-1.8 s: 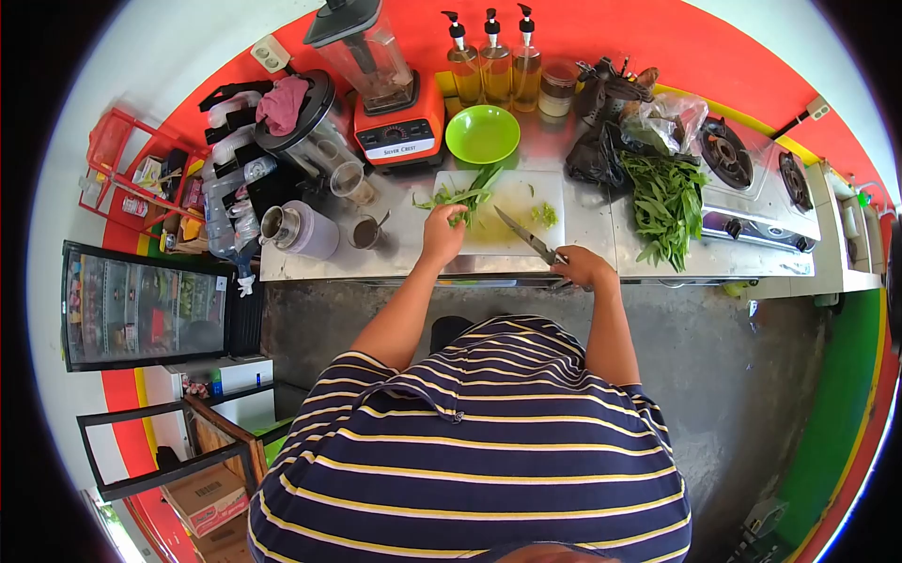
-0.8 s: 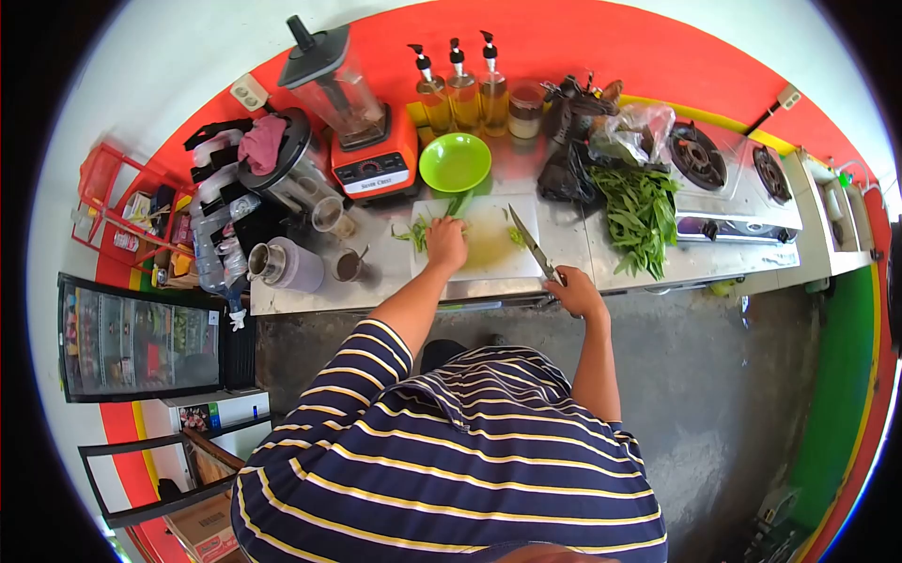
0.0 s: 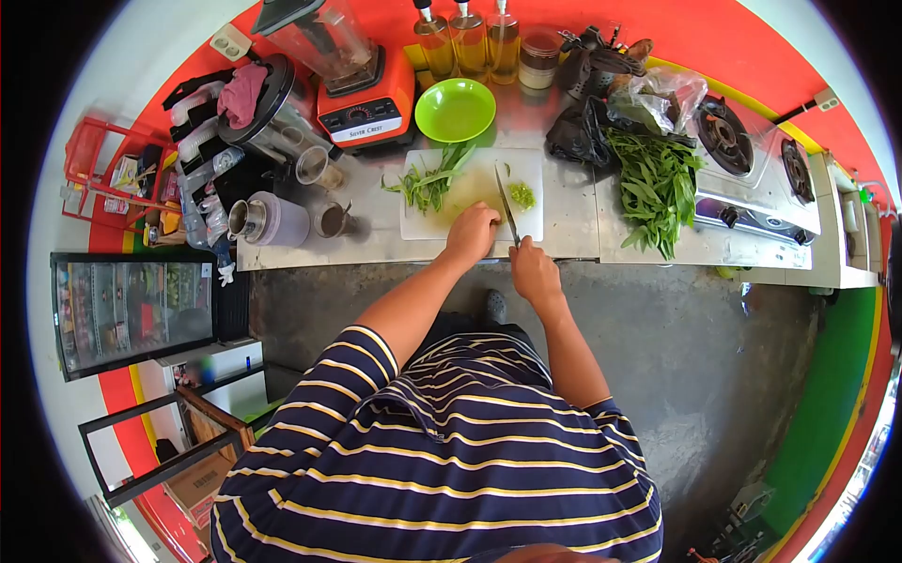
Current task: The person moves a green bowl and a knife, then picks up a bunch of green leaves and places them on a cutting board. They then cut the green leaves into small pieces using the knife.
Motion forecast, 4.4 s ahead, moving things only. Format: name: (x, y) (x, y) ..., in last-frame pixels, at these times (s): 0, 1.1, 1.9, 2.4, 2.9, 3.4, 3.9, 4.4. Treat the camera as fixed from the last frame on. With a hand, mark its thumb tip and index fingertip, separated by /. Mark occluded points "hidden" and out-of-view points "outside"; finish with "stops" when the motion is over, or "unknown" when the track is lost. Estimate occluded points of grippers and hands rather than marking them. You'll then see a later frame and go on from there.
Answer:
kitchen knife: (509, 215) (503, 209) (501, 211) (497, 210) (498, 212) (493, 212) stops
right hand: (514, 247)/(527, 248) (501, 242)/(519, 237) (502, 242)/(518, 237) (499, 243)/(514, 238) (507, 245)/(516, 238) (502, 253)/(509, 242) (505, 248)/(511, 234) (501, 254)/(509, 242)

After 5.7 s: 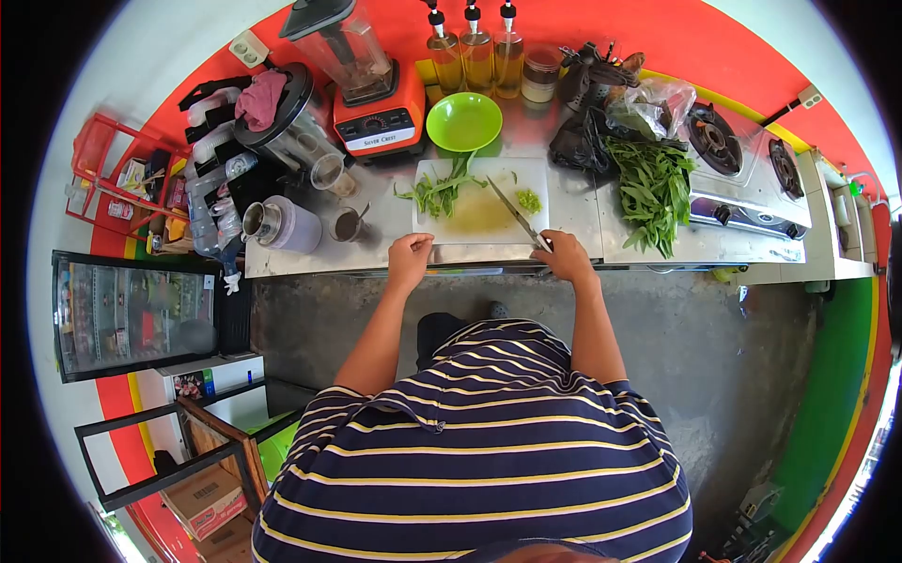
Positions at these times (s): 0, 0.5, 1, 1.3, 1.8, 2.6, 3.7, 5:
kitchen knife: (523, 221) (534, 216) (541, 227) (532, 227) (532, 211) (506, 209) (503, 217) (494, 210)
small bunch of green leaves: hidden (442, 195) (439, 189) (425, 177) (438, 210) (472, 215) stops
left hand: (429, 237)/(430, 235) (453, 220)/(454, 209) (471, 205)/(479, 187) (439, 172)/(434, 154) (449, 211)/(443, 197) (470, 224)/(483, 214) stops
right hand: (536, 250)/(542, 238) (554, 248)/(560, 235) (563, 257)/(567, 245) (558, 251)/(561, 241) (549, 238)/(555, 233) (510, 235)/(523, 240) (507, 245)/(519, 246) (494, 237)/(511, 236)

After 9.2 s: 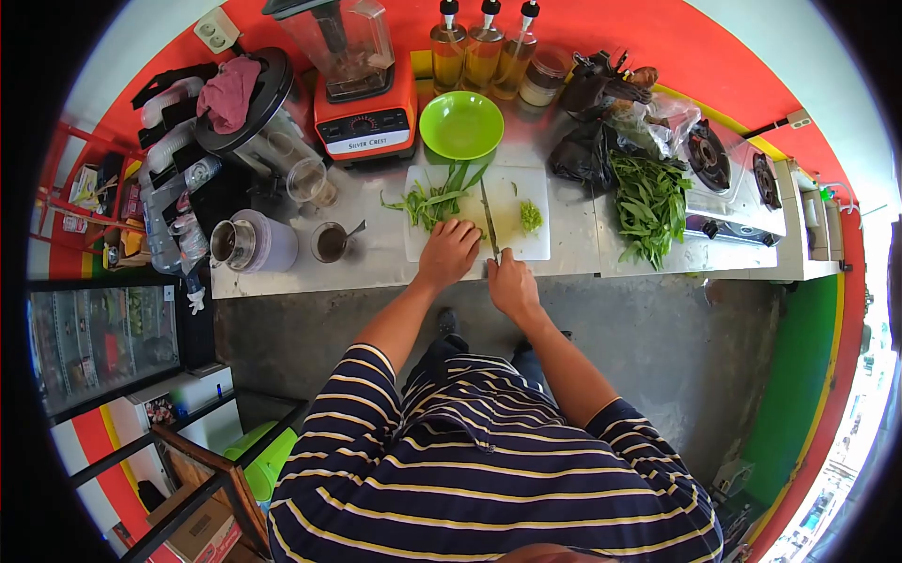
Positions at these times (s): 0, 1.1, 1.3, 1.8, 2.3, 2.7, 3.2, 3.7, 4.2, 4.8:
kitchen knife: (490, 225) (483, 226) (480, 227) (479, 219) (512, 215) (524, 216) (514, 216) (509, 217) (507, 218) (501, 214)
small bunch of green leaves: (483, 234) (480, 236) (480, 238) (479, 239) (478, 236) (509, 236) (510, 227) (508, 232) stops
left hand: (478, 241)/(480, 229) (475, 239)/(476, 231) (475, 238)/(475, 232) (475, 239)/(477, 231) (479, 234)/(477, 230) (508, 234)/(508, 233) (508, 226)/(507, 223) (502, 229)/(505, 227) (499, 230)/(497, 227) (495, 235)/(495, 229)
right hand: (492, 258)/(504, 260) (483, 260)/(495, 259) (480, 259)/(492, 258) (482, 254)/(494, 252) (514, 247)/(527, 247) (529, 248)/(539, 244) (521, 249)/(532, 245) (516, 254)/(525, 247) (514, 257)/(525, 248) (505, 252)/(518, 239)

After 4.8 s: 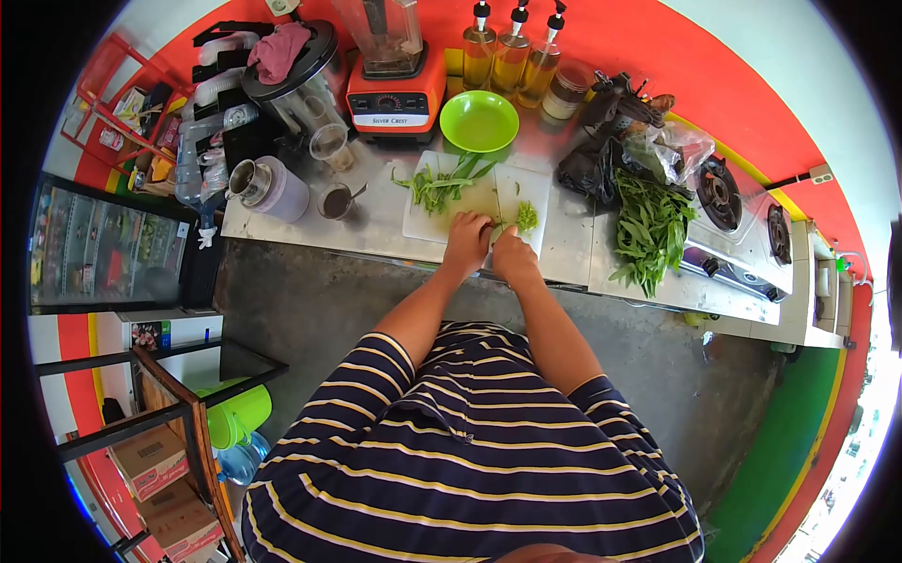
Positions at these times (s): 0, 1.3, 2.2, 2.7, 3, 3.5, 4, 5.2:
right hand: (495, 245)/(511, 236) (491, 257)/(506, 250) (488, 246)/(504, 243) (512, 236)/(526, 239) (510, 239)/(521, 239) (507, 256)/(516, 249) (503, 259)/(513, 246) (494, 255)/(508, 249)

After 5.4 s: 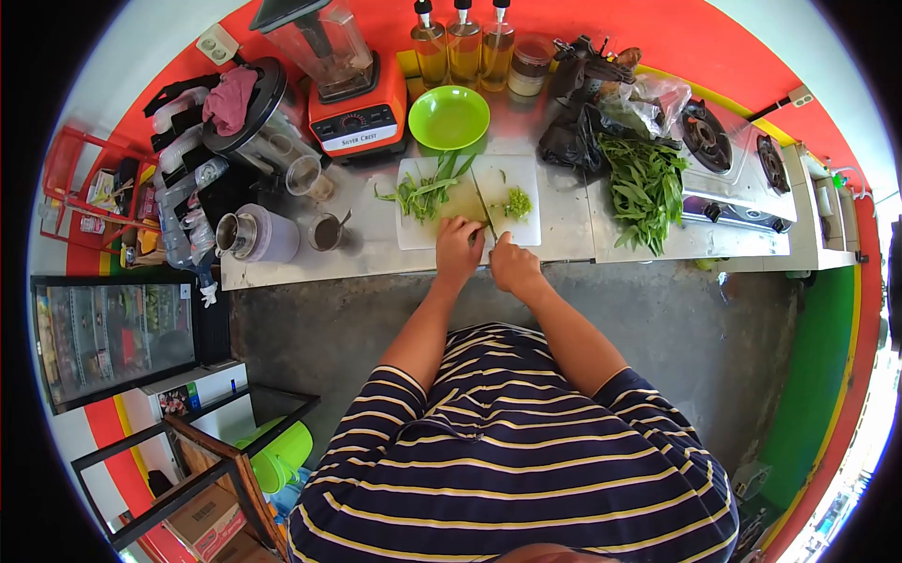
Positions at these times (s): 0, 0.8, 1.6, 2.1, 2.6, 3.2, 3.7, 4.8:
left hand: (481, 227)/(481, 223) (480, 229)/(479, 223) (478, 229)/(478, 223) (477, 229)/(476, 223) (476, 228)/(474, 222) (476, 230)/(474, 223) (477, 229)/(475, 223) (470, 227)/(465, 211)

